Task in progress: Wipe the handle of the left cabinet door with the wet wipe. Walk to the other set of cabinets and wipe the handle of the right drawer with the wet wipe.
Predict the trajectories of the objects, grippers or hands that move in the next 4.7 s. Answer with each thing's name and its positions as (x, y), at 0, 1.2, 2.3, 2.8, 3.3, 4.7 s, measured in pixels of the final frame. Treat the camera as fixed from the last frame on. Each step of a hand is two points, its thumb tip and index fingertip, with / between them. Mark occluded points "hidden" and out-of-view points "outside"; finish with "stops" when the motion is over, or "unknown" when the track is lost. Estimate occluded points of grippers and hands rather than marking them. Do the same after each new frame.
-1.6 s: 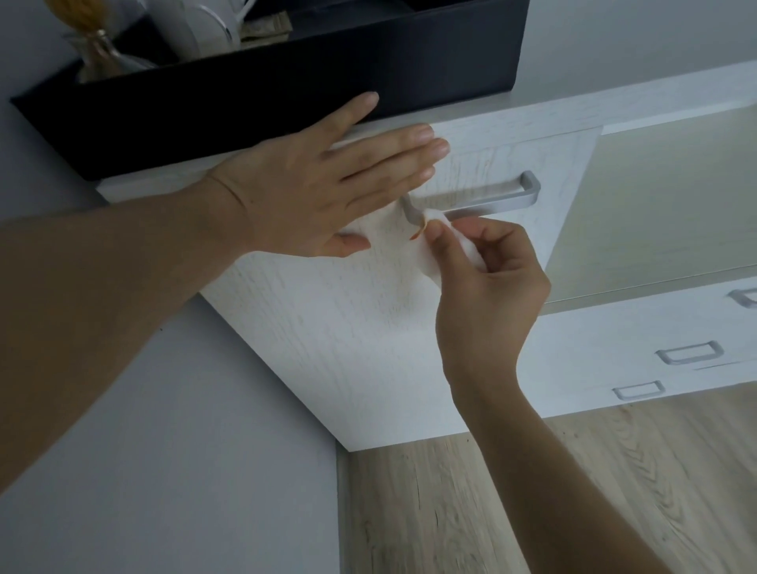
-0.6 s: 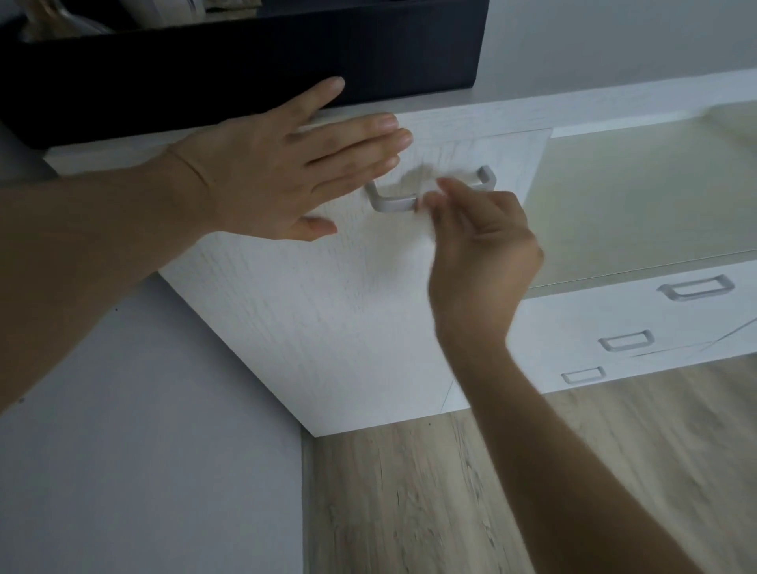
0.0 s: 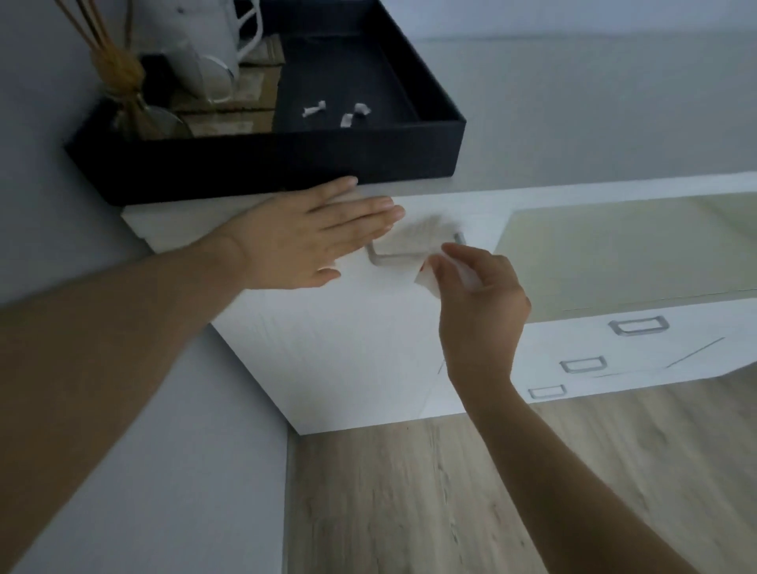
white wet wipe: (440, 272) outside hidden hidden hidden hidden
right hand: (439, 254)/(443, 240) outside unknown

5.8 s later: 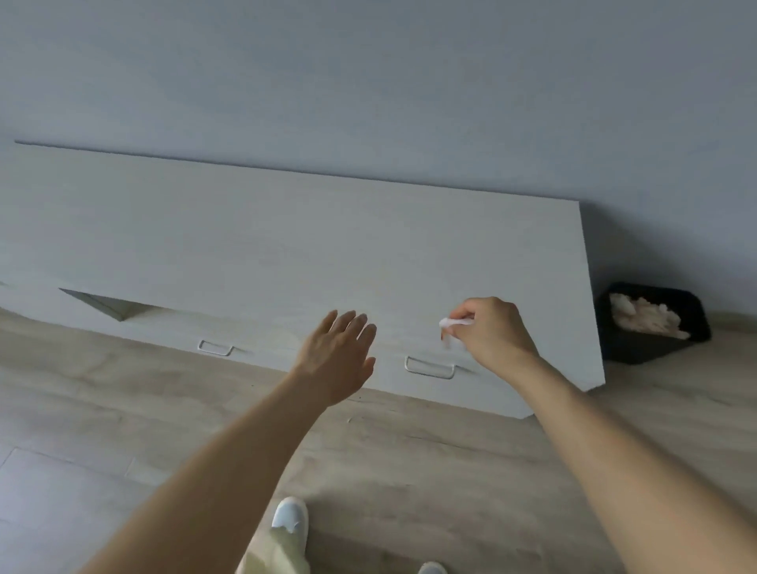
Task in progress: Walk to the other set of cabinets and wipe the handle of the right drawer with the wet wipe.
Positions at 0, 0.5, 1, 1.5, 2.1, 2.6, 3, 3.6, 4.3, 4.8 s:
white wet wipe: (451, 328) (434, 382) (461, 388) (459, 382) (448, 386) (449, 386) (455, 383) (451, 383) (443, 387) (444, 386)
left hand: (376, 348)/(376, 311) (394, 369)/(391, 338) (400, 358)/(391, 338) stops
right hand: (446, 322)/(447, 325) (430, 369)/(429, 372) (463, 376)/(462, 379) (462, 374)/(462, 376) (455, 382)/(451, 373) (453, 377)/(449, 376) (459, 375)/(458, 371) (455, 378)/(455, 373) (445, 380)/(450, 376) (445, 380)/(451, 377)

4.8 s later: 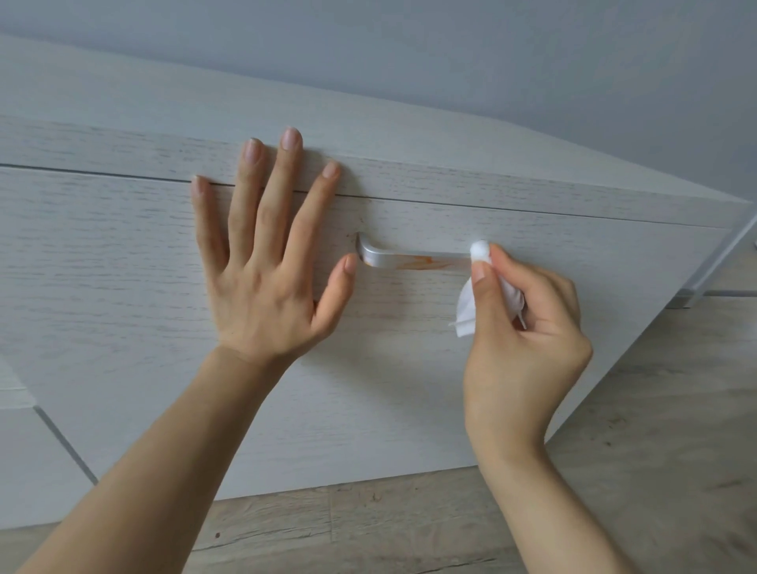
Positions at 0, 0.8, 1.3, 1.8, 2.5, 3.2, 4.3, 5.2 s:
white wet wipe: (480, 289) (474, 292) (453, 286) (457, 287) (445, 291) (454, 290) (410, 292) (378, 288)
left hand: (345, 235)/(320, 152) (332, 266)/(314, 185) (331, 265)/(310, 182) (332, 262)/(311, 181) (331, 266)/(313, 183) (323, 273)/(311, 193) (321, 269)/(308, 191) (326, 275)/(311, 190)
right hand: (480, 267)/(499, 244) (473, 267)/(488, 243) (455, 260)/(460, 236) (455, 262)/(468, 238) (447, 270)/(461, 249) (457, 265)/(472, 234) (421, 266)/(435, 240) (393, 262)/(396, 240)

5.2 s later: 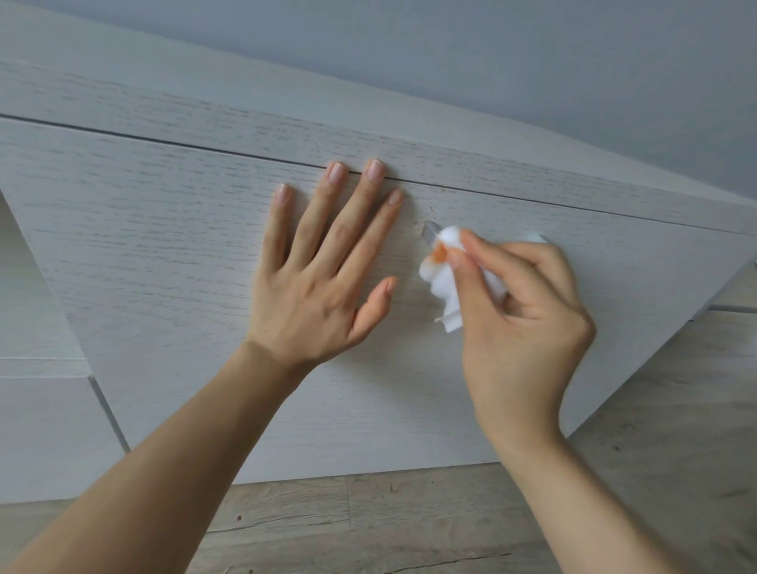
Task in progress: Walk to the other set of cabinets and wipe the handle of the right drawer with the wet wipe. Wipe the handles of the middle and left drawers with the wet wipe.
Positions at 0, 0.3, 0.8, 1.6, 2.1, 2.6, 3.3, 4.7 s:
white wet wipe: (448, 275) (428, 293) (472, 305) (514, 280) (297, 327) (62, 304) hidden outside
left hand: (392, 260)/(385, 177) (395, 259)/(384, 178) (387, 259)/(384, 178) (368, 274)/(368, 196) (163, 365)/(176, 292) outside unknown
right hand: (465, 250)/(470, 228) (433, 268)/(442, 246) (487, 274)/(495, 258) (524, 249)/(534, 236) (290, 299)/(285, 292) (52, 282)/(47, 272) unknown

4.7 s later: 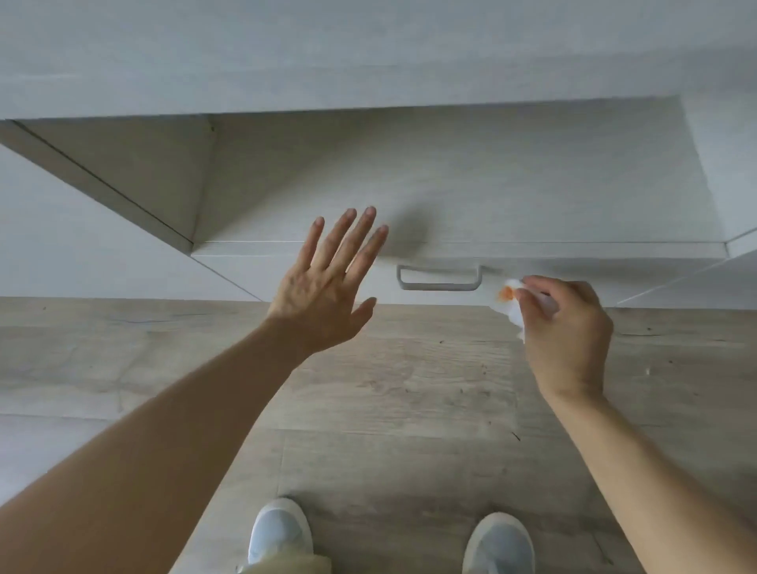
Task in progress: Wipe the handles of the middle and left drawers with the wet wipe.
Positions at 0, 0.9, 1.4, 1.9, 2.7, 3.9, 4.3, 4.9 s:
white wet wipe: (516, 303) (486, 295) (491, 289) (483, 305) (459, 305) (456, 301) (454, 302) (440, 304)
left hand: (374, 293)/(380, 221) (384, 266)/(363, 217) (395, 278)/(381, 237) (397, 281)/(383, 241) (396, 282)/(383, 241) (396, 282)/(384, 241) (392, 283)/(379, 242) (390, 283)/(373, 244)
right hand: (526, 295)/(522, 280) (483, 280)/(483, 271) (487, 280)/(492, 271) (482, 295)/(487, 287) (464, 295)/(467, 288) (453, 293)/(457, 283) (452, 293)/(454, 286) (441, 296)/(441, 287)

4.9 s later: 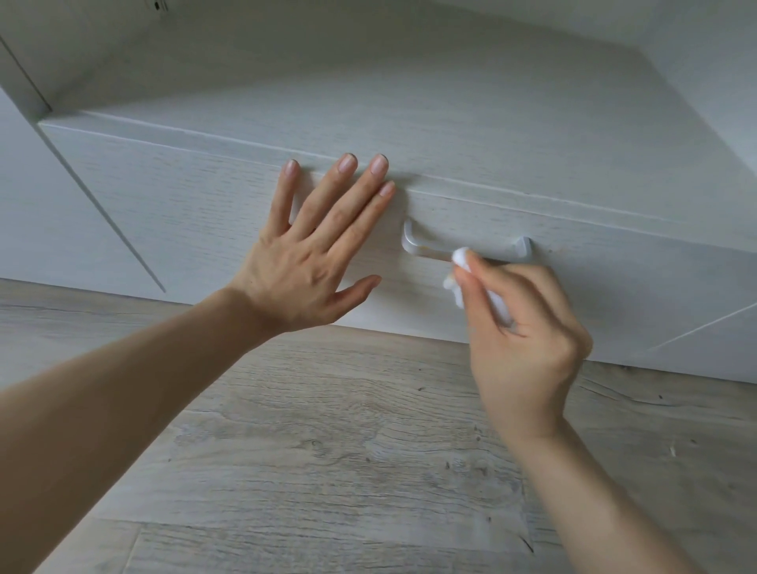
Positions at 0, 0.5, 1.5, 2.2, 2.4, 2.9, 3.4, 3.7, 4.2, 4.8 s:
white wet wipe: (468, 282) (444, 283) (436, 277) (448, 288) (417, 279) (567, 291) (430, 275) (474, 220) hidden hidden
left hand: (382, 260)/(378, 169) (378, 260)/(371, 169) (385, 263)/(374, 172) (382, 265)/(373, 172) (383, 263)/(374, 172) (382, 264)/(376, 173) (359, 260)/(367, 173) (317, 265)/(336, 162) unknown
right hand: (473, 267)/(474, 255) (459, 268)/(459, 258) (441, 247)/(441, 237) (452, 262)/(452, 271) (419, 257)/(424, 265) (586, 259)/(599, 257) (437, 263)/(441, 241) (477, 203)/(477, 190) unknown

